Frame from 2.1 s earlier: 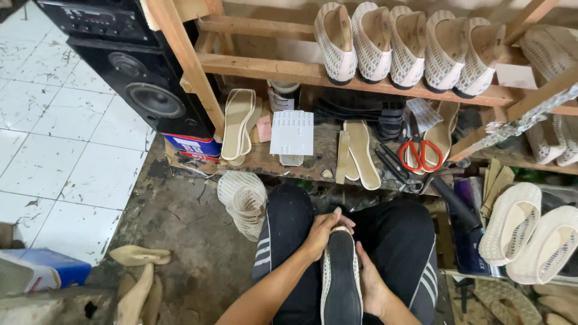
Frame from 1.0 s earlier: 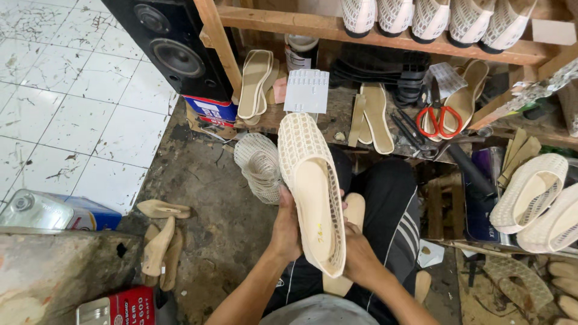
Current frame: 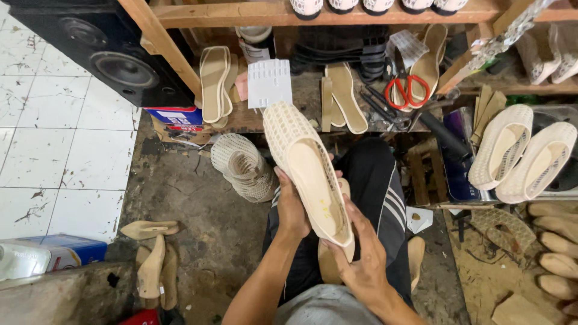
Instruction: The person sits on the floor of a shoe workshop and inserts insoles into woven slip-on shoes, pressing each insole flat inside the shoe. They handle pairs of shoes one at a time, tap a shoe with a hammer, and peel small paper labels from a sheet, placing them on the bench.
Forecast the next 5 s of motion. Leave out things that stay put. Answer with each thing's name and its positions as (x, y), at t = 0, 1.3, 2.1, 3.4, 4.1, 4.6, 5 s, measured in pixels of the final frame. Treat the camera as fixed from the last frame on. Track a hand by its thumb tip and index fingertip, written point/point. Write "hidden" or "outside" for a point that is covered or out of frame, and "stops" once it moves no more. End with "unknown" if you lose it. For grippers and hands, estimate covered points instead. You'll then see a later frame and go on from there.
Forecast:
cream woven shoe with black sole: (309, 176) (319, 159) (315, 180) (320, 229) (318, 242) (318, 237) (300, 190)
left hand: (279, 170)/(314, 152) (282, 172)/(316, 157) (276, 148)/(320, 142) (315, 244)/(302, 213) (303, 257)/(289, 221) (303, 256)/(290, 217) (277, 207)/(276, 185)
right hand: (329, 237)/(350, 204) (334, 240)/(337, 195) (328, 260)/(333, 213) (384, 206)/(383, 195) (362, 197)/(359, 190) (364, 190)/(362, 185) (366, 182)/(363, 177)

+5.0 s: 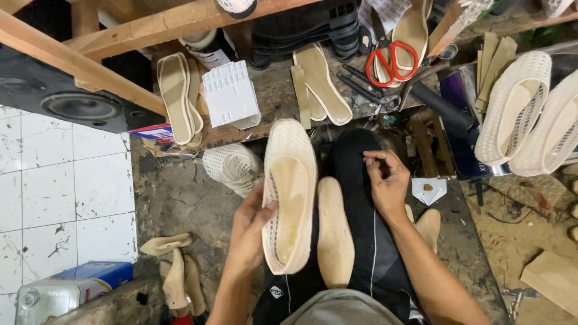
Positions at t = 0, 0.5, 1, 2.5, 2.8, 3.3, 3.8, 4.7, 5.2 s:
cream woven shoe with black sole: (289, 194) (180, 0) stops
cream woven shoe with black sole: (237, 5) (237, 5) (237, 5) (237, 5) (237, 5) outside (437, 94) (360, 218) (354, 218)
wooden shoe last: (334, 233) (334, 233) (335, 221) (455, 287) stops
left hand: (276, 207)/(273, 182) outside (317, 168)/(314, 151) (312, 186)/(314, 182) (325, 180)/(340, 176) (336, 175)/(359, 171) (341, 164)/(364, 161) (335, 164)/(347, 165) (329, 153)/(331, 153)
right hand: (369, 158)/(365, 154) (368, 151)/(364, 145) (322, 237)/(333, 185) (435, 231)/(439, 226) (379, 131)/(381, 118) outside (522, 63)/outside (345, 166)/(349, 158) (333, 156)/(328, 162)

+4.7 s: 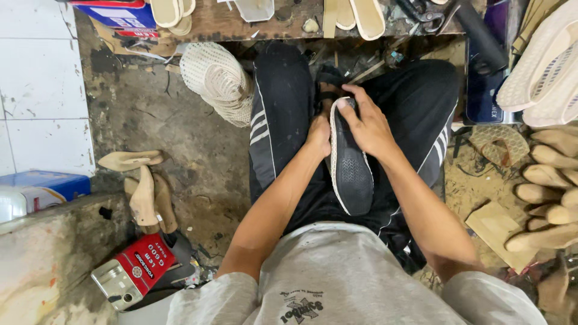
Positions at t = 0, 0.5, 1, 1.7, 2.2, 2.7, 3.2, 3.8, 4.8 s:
cream woven shoe with black sole: (351, 158) (340, 158) (328, 186) (326, 197) (330, 186) (380, 196) (294, 109) (292, 65) (282, 46)
left hand: (330, 99)/(341, 103) (324, 86)/(325, 86) (310, 112)/(316, 114) (304, 127)/(309, 128) (316, 109)/(325, 109) (326, 87)/(355, 96) (236, 100)/(303, 77) (240, 61)/(283, 33) (247, 65)/(269, 39)
right hand: (347, 100)/(351, 93) (329, 90)/(323, 95) (316, 121)/(316, 126) (313, 130)/(316, 140) (333, 116)/(326, 122) (373, 183)/(368, 151) (338, 79)/(330, 65) (310, 177)/(315, 146) (307, 150)/(323, 123)

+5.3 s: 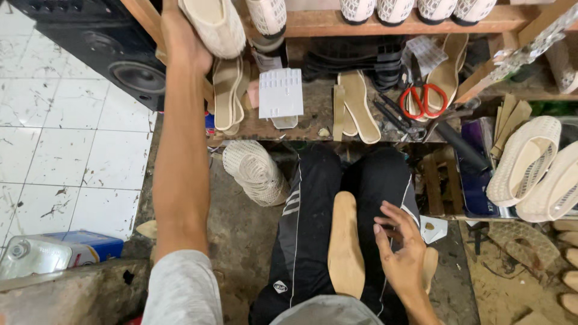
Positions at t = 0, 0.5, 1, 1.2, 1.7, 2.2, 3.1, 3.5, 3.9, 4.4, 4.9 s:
cream woven shoe with black sole: (262, 85) (228, 36) (219, 25) (219, 25) (219, 25) (219, 25) (219, 25) (219, 25) (219, 25) hidden hidden
white sheet of printed labels: (424, 54) (424, 54) (424, 54) (424, 54) (444, 59) (409, 101) (354, 99) (370, 107) (364, 125) (373, 122) (368, 122)
white sheet of printed labels: hidden hidden hidden hidden hidden hidden (341, 124) (341, 104) stops
right hand: (377, 227)/(382, 206) (379, 217)/(379, 205) (423, 140)/(426, 130) (446, 96)/(462, 81) (465, 72)/(470, 66) (441, 120)/(439, 124) (379, 97)/(379, 91) (394, 97)/(392, 98) (399, 117)/(407, 105) (357, 158)/(364, 145) (359, 163)/(364, 158)

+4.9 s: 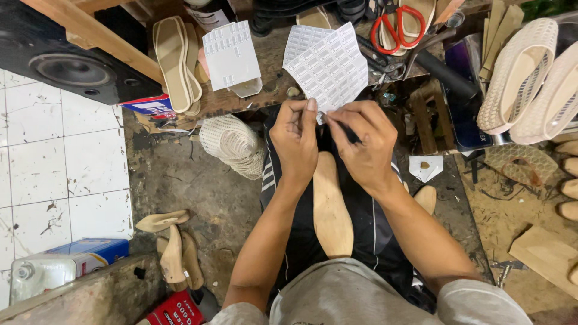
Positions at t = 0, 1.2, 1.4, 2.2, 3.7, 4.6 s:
cream woven slip-on shoe: (517, 77) (517, 77) (533, 86) (324, 151) (310, 162) (330, 160)
cream woven slip-on shoe: (549, 93) (549, 93) outside (375, 141) (365, 147) (387, 117)
small white label: hidden hidden hidden (411, 136) (366, 163) hidden
small white label: hidden outside outside (475, 119) (403, 105) (328, 182)
left hand: (312, 104)/(315, 108) (303, 81)/(294, 62) (335, 105)/(334, 85) (302, 146)/(335, 135) (285, 161)/(316, 145) (298, 157)/(336, 141)
right hand: (331, 120)/(334, 113) (531, 129)/outside (538, 124)/outside (400, 172)/(467, 134) (377, 161)/(409, 122) (341, 185)/(344, 176)

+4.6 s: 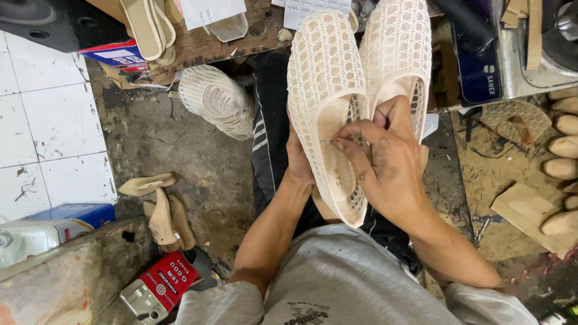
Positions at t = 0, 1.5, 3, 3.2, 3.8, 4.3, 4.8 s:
wooden shoe last: (323, 208) (323, 208) (324, 172) (326, 172) (323, 171) (312, 159) (447, 179)
cream woven slip-on shoe: (327, 117) (280, 85) (477, 214) (576, 129) outside outside outside
cream woven slip-on shoe: (397, 63) (334, 49) (498, 210) outside outside outside outside
small white label: hidden (344, 64) hidden hidden hidden outside outside
small white label: (326, 142) (287, 102) hidden hidden hidden hidden hidden
left hand: (289, 113)/(333, 96) (257, 98)/(286, 71) (306, 115)/(306, 94) (312, 116)/(313, 96) (309, 113)/(310, 97) (293, 114)/(307, 111) (312, 118)/(322, 121)
right hand: (340, 146)/(344, 135) (328, 184)/(331, 153) (492, 257)/(504, 246) outside (552, 76)/outside (304, 179)/(327, 121) (447, 179)/(454, 162)

